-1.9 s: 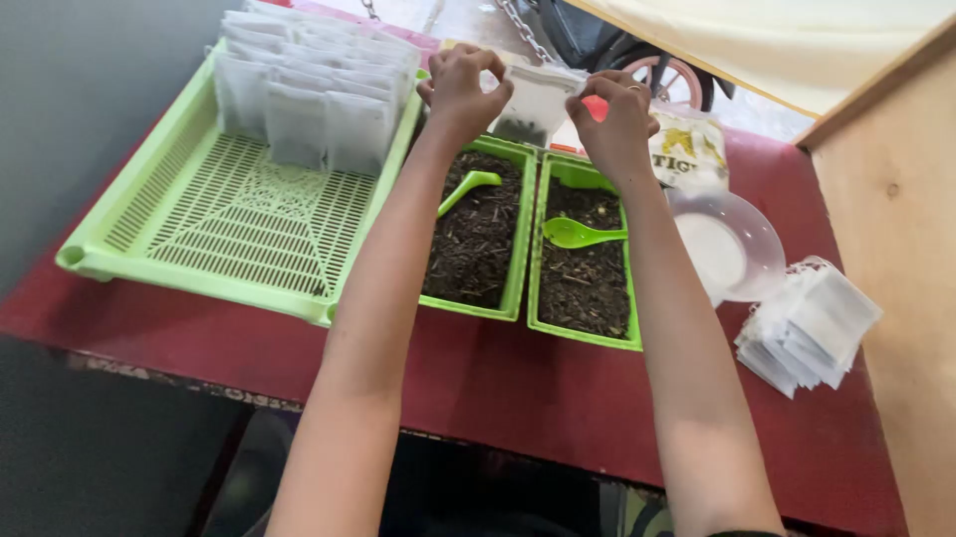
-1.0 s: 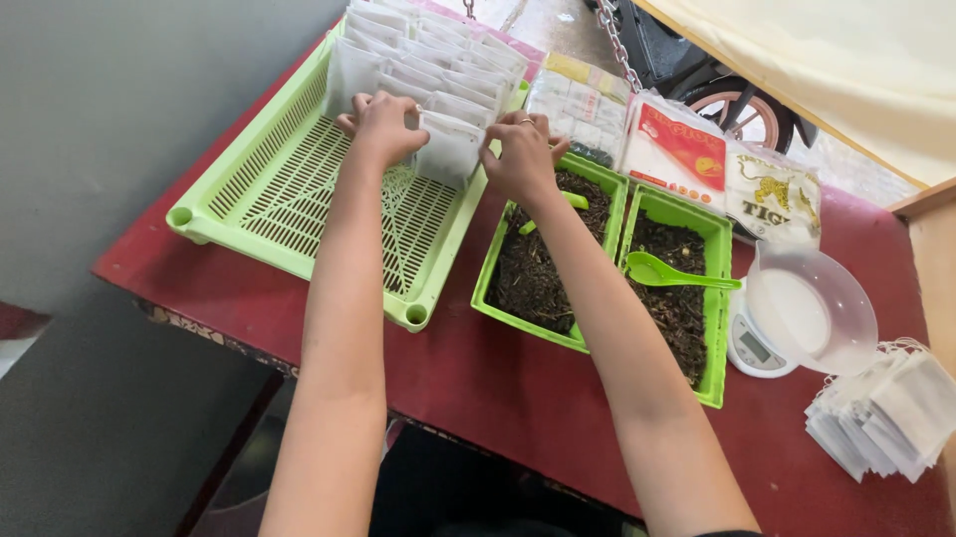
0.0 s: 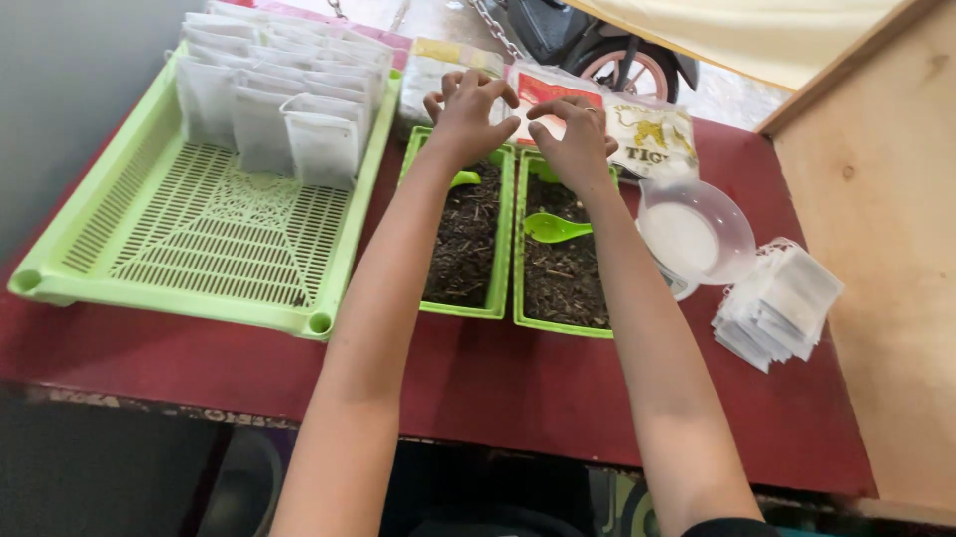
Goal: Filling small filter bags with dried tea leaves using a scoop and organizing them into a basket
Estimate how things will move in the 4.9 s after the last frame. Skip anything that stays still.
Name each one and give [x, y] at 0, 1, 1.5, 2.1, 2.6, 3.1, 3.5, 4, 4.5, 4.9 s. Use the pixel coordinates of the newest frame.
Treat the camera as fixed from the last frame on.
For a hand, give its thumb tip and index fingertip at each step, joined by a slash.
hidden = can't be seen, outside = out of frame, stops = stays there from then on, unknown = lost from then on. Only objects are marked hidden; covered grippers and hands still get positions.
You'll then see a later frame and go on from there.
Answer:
white drawstring filter bag: [802, 294] [802, 262] [795, 262] [698, 138] [588, 142] [595, 161] [589, 166] [572, 177] [586, 161] [603, 164]
left hand: [516, 123]/[515, 109] [772, 269]/[775, 265] [764, 275]/[772, 256] [672, 126]/[664, 128] [584, 129]/[578, 123] [558, 162]/[542, 147] [571, 168]/[570, 169] [561, 156]/[561, 167] [552, 152]/[546, 156] [595, 171]/[580, 159]
right hand: [535, 127]/[526, 119] [787, 282]/[791, 272] [805, 268]/[809, 264] [687, 144]/[680, 142] [621, 124]/[622, 121] [589, 155]/[603, 160] [574, 165]/[585, 165] [569, 163]/[568, 147] [615, 143]/[617, 142] [617, 146]/[615, 138]

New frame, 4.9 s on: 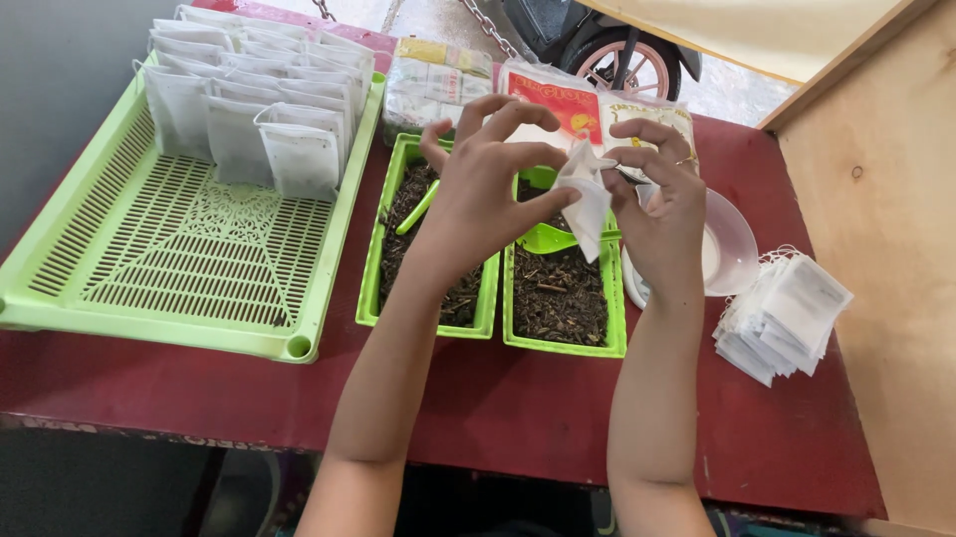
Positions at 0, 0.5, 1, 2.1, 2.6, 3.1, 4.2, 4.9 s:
white drawstring filter bag: [584, 198] [569, 177] [568, 176] [577, 194] [514, 187] [513, 196] [523, 200] [526, 206]
green plastic scoop: [554, 239] [554, 239] [554, 239] [554, 239] [554, 239] [558, 239] [578, 194] [584, 217]
left hand: [579, 198]/[563, 185] [557, 162]/[544, 165] [599, 249]/[582, 128] [557, 267]/[547, 144] [473, 214]/[473, 195] [465, 215]/[466, 209] [482, 218]/[476, 217] [484, 224]/[477, 221]
right hand: [603, 169]/[601, 162] [589, 183]/[593, 146] [581, 179]/[582, 161] [620, 175]/[618, 156] [609, 216]/[608, 192] [598, 251]/[602, 245] [615, 197]/[614, 187] [612, 196]/[610, 196]

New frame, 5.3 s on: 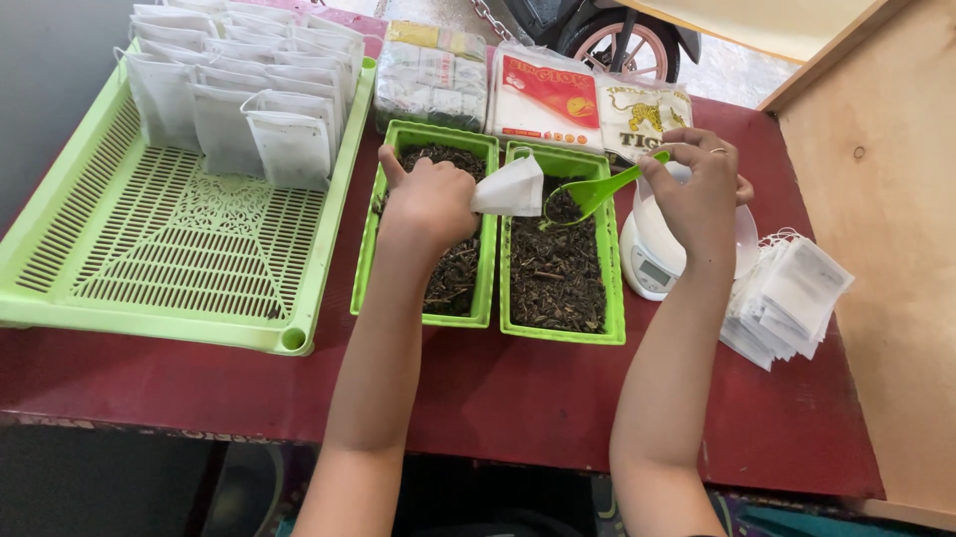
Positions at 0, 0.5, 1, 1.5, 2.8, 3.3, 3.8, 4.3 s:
white drawstring filter bag: [509, 188] [505, 187] [538, 188] [548, 143] [550, 140] [575, 145] [572, 154] [571, 170]
green plastic scoop: [593, 192] [615, 167] [594, 166] [603, 127] [568, 219] stops
left hand: [465, 206]/[457, 210] [462, 205]/[452, 218] [498, 216]/[500, 206] [548, 194]/[526, 176] [531, 187]/[513, 149] [546, 186]/[534, 152] [531, 158]/[525, 154] [566, 205]/[562, 178]
right hand: [642, 164]/[643, 167] [683, 141]/[686, 143] [649, 140]/[645, 144] [676, 165]/[677, 147] [570, 197]/[577, 168] [604, 156]/[615, 153] [620, 143]/[622, 146] [615, 147]/[613, 139]

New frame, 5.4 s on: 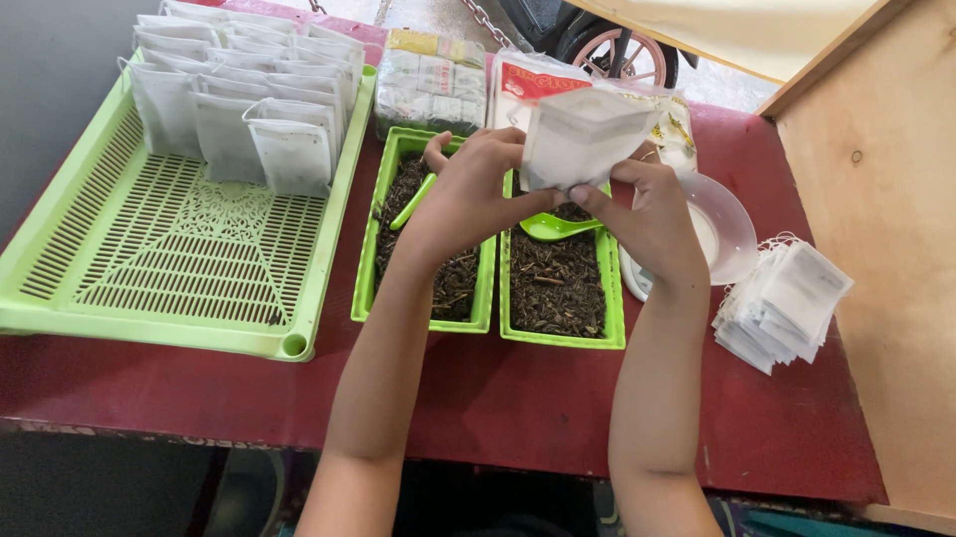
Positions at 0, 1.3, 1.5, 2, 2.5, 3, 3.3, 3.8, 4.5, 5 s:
white drawstring filter bag: [583, 139] [559, 197] [562, 200] [566, 194] [556, 198] [564, 197] [553, 189] [540, 183] [542, 189] [543, 192]
green plastic scoop: [560, 227] [560, 227] [560, 227] [560, 227] [560, 227] [560, 227] [560, 227] [562, 226] [547, 224] [590, 175]
left hand: [561, 199]/[555, 179] [550, 176]/[551, 162] [565, 183]/[561, 147] [575, 196]/[555, 175] [557, 177]/[550, 176] [561, 250]/[551, 199] [525, 234]/[511, 204] [514, 222]/[493, 194] [511, 224]/[494, 202] [509, 225]/[493, 206]
right hand: [563, 193]/[586, 209] [587, 173]/[571, 159] [581, 175]/[580, 166] [585, 165]/[593, 161] [585, 175]/[592, 161] [598, 176]/[604, 167] [598, 180]/[598, 153] [615, 226]/[619, 217] [588, 194]/[578, 187] [596, 176]/[595, 168]

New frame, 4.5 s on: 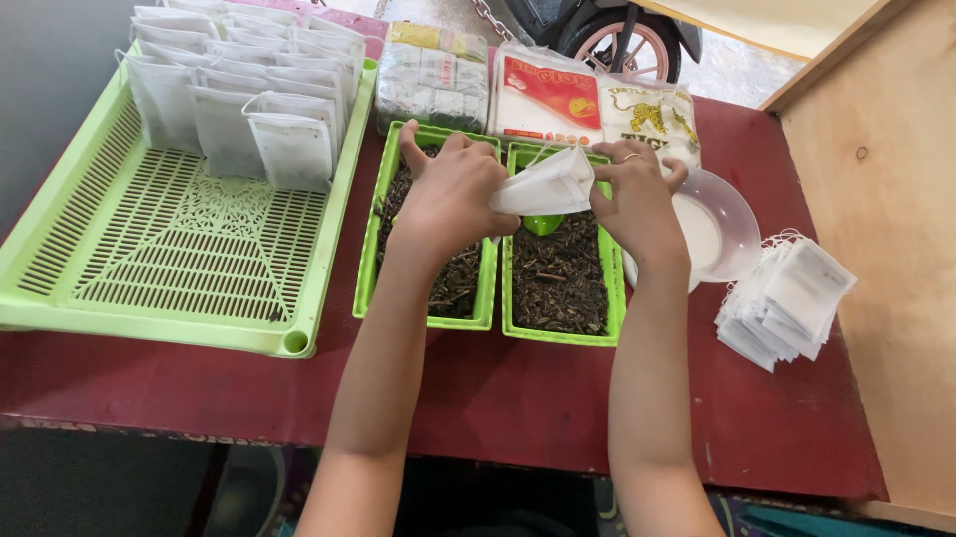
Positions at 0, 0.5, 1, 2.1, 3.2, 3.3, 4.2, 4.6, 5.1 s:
white drawstring filter bag: [545, 185] [546, 189] [543, 189] [518, 202] [518, 183] [519, 184] [554, 174] [581, 169] [591, 150]
green plastic scoop: [550, 221] [594, 172] [561, 221] [615, 178] [610, 164] [591, 205] [560, 219] stops
left hand: [513, 220]/[496, 198] [511, 222]/[496, 202] [512, 223]/[493, 203] [481, 233]/[468, 215] [506, 223]/[479, 211] [511, 223]/[479, 207] [555, 243]/[520, 199] [567, 233]/[546, 185] [578, 210]/[566, 160]
right hand: [591, 190]/[581, 184] [599, 172]/[598, 164] [594, 185]/[589, 181] [700, 142]/[691, 143] [672, 145]/[677, 147] [634, 175]/[641, 172] [576, 177]/[581, 177] [608, 175]/[612, 162] [573, 196]/[578, 161]

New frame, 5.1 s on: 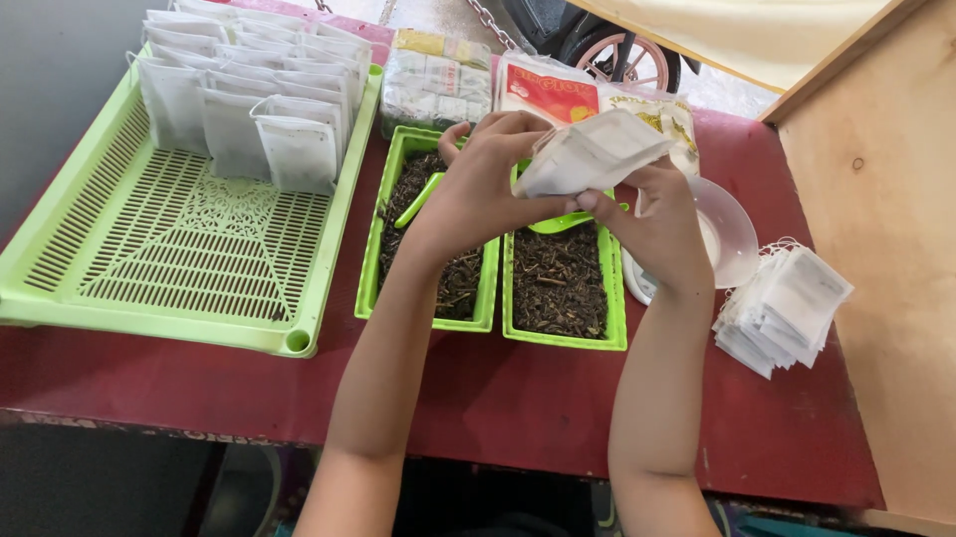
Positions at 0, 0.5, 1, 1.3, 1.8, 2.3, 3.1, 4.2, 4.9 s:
white drawstring filter bag: [592, 155] [605, 117] [596, 128] [577, 149] [591, 145] [583, 162] [586, 160] [579, 186] [563, 196]
left hand: [578, 213]/[567, 164] [565, 188]/[560, 163] [551, 193]/[560, 178] [564, 215]/[560, 172] [560, 213]/[554, 195] [565, 183]/[554, 178] [575, 172]/[563, 183] [559, 185]/[560, 170] [559, 171]/[559, 153]
right hand: [574, 200]/[579, 166] [581, 180]/[588, 163] [562, 182]/[584, 185] [558, 204]/[568, 190] [572, 203]/[582, 183] [581, 180]/[582, 175] [576, 182]/[582, 176] [592, 176]/[593, 162] [602, 172]/[580, 154]

